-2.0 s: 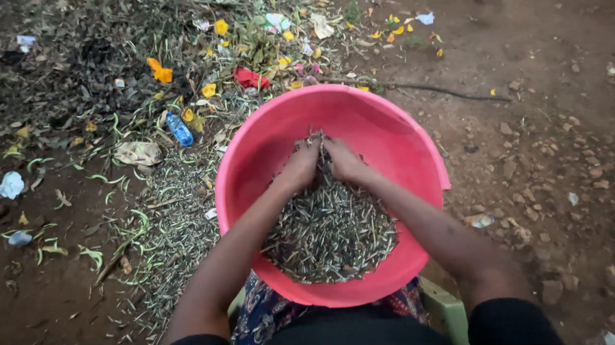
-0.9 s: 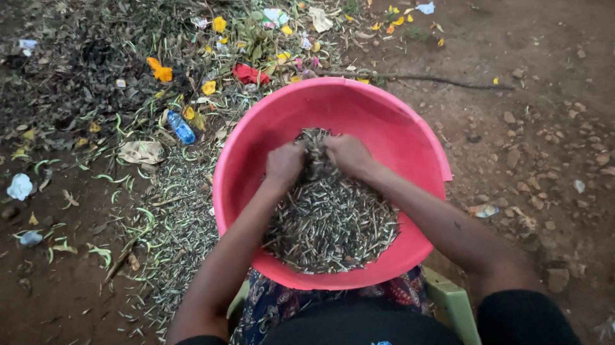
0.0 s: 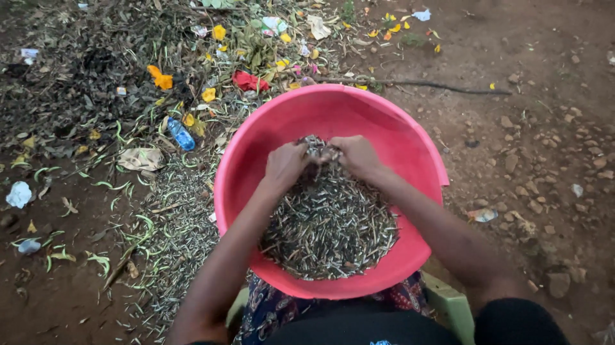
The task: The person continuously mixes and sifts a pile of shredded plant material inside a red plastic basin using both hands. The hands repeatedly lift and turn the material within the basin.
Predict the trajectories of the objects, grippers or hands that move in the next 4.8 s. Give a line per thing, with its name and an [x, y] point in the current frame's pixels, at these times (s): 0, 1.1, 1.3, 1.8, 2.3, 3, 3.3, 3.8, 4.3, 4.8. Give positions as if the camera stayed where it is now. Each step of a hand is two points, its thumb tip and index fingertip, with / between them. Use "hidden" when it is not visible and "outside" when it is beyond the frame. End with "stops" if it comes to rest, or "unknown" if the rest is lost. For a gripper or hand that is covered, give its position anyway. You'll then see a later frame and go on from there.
left hand: [312, 156]/[306, 151] [301, 161]/[306, 153] [302, 154]/[300, 145] [307, 167]/[307, 169] [300, 167]/[305, 125] [309, 161]/[307, 143] [305, 168]/[307, 161] [303, 157]/[307, 153] [305, 161]/[306, 163] [310, 169]/[306, 154]
right hand: [327, 154]/[331, 153] [328, 165]/[317, 144] [333, 153]/[331, 145] [342, 166]/[325, 156] [325, 167]/[324, 138] [329, 155]/[324, 147] [327, 175]/[315, 154] [328, 162]/[330, 157] [325, 163]/[320, 159] [339, 176]/[321, 150]

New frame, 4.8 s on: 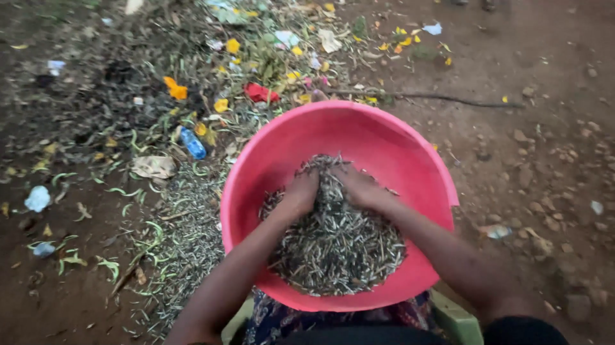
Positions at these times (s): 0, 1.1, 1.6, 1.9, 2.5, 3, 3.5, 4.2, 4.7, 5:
pile of shredded dried plant pods: [334, 235] [333, 228] [323, 228] [321, 232] [324, 235] [326, 235] [326, 235] [331, 232] [327, 234] [325, 236]
left hand: [317, 188]/[314, 173] [315, 170]/[312, 179] [316, 155]/[311, 153] [306, 174]/[306, 175] [303, 183]/[315, 157] [305, 174]/[304, 173] [311, 174]/[311, 176] [309, 191]/[320, 161] [309, 182]/[311, 152] [296, 187]/[294, 187]
right hand: [346, 196]/[328, 169] [341, 173]/[333, 167] [308, 179]/[302, 147] [325, 177]/[321, 172] [336, 195]/[317, 162] [343, 176]/[333, 167] [321, 174]/[320, 167] [328, 183]/[321, 160] [329, 180]/[330, 161] [319, 173]/[324, 160]

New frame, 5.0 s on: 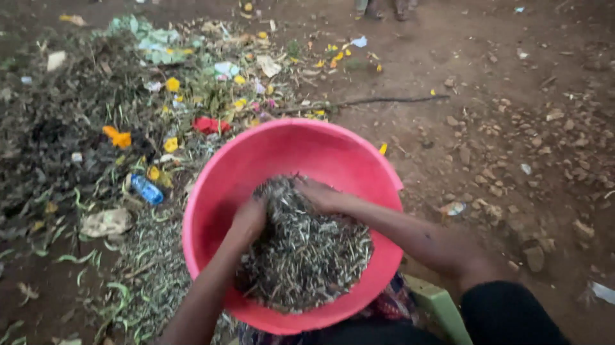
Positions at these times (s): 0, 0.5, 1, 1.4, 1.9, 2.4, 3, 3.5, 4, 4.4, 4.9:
left hand: [265, 206]/[263, 205] [272, 193]/[275, 176] [273, 189]/[274, 192] [279, 221]/[279, 180] [276, 183]/[268, 182] [270, 201]/[270, 200] [284, 187]/[282, 174] [278, 211]/[269, 172] [276, 190]/[282, 186] [281, 203]/[280, 176] [279, 197]/[264, 185]
right hand: [285, 187]/[288, 174] [296, 185]/[294, 177] [297, 188]/[287, 186] [311, 216]/[290, 173] [305, 183]/[307, 179] [298, 215]/[281, 207] [295, 184]/[282, 168] [307, 191]/[293, 182] [294, 193]/[287, 184] [293, 200]/[280, 177] [305, 180]/[303, 174]

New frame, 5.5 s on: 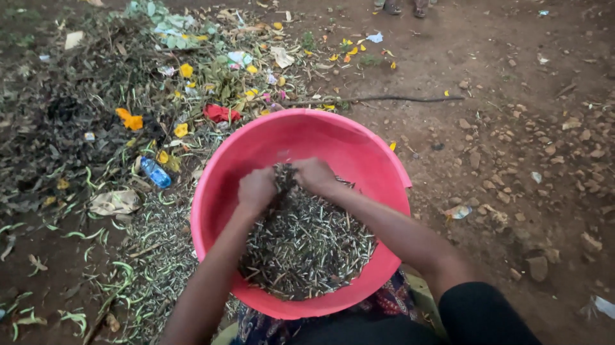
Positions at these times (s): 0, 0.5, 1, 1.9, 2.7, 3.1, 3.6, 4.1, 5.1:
pile of shredded dried plant pods: [306, 241] [309, 245] [310, 240] [310, 233] [304, 236] [304, 227] [307, 238] stops
left hand: [272, 180]/[271, 181] [280, 184]/[278, 186] [291, 186]/[288, 181] [278, 175]/[278, 182] [273, 194]/[271, 184] [261, 250]/[262, 216] [273, 194]/[285, 168] [269, 184]/[272, 175] [285, 214]/[275, 171]
right hand: [294, 176]/[293, 174] [289, 176]/[285, 175] [307, 196]/[293, 182] [297, 176]/[292, 171] [301, 184]/[303, 175] [348, 250]/[317, 200] [299, 191]/[289, 168] [302, 178]/[296, 169] [310, 208]/[294, 159]

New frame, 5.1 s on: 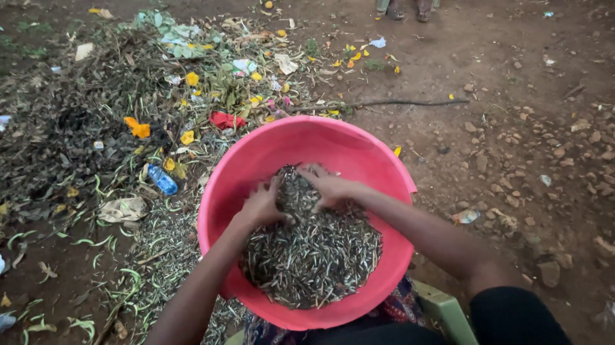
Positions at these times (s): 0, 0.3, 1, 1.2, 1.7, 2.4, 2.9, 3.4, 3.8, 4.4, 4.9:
left hand: [289, 222]/[279, 179] [281, 193]/[276, 191] [279, 186]/[281, 186] [282, 186]/[277, 192] [293, 199]/[290, 190] [298, 206]/[299, 182] [288, 230]/[282, 183] [278, 194]/[275, 196] [290, 195]/[289, 194] [291, 207]/[290, 186] [287, 192]/[280, 195]
right hand: [314, 215]/[297, 167] [283, 174]/[289, 180] [287, 183]/[287, 178] [301, 184]/[306, 183] [306, 194]/[290, 181] [305, 207]/[297, 185] [313, 213]/[302, 180] [302, 197]/[297, 189] [292, 184]/[292, 187] [304, 215]/[291, 184] [312, 193]/[311, 187]

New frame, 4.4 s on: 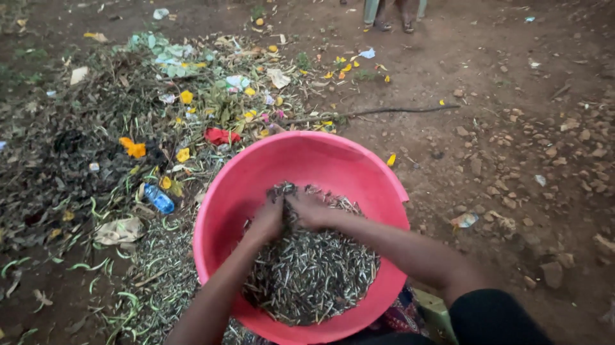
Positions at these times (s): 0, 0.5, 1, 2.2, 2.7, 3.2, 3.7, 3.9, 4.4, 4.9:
pile of shredded dried plant pods: [309, 264] [308, 263] [307, 247] [309, 268] [304, 262] [306, 265] stops
left hand: [283, 220]/[281, 198] [278, 204]/[271, 208] [278, 207]/[273, 205] [282, 188]/[280, 196] [276, 205]/[274, 206] [283, 203]/[284, 193] [277, 207]/[285, 195] [275, 206]/[276, 192] [278, 209]/[281, 201] [288, 215]/[270, 193]
right hand: [296, 226]/[283, 196] [303, 204]/[302, 199] [307, 202]/[296, 195] [288, 206]/[286, 200] [294, 194]/[293, 194] [289, 199]/[287, 194] [292, 202]/[289, 197] [297, 201]/[290, 192] [297, 208]/[291, 205] [298, 203]/[286, 188]

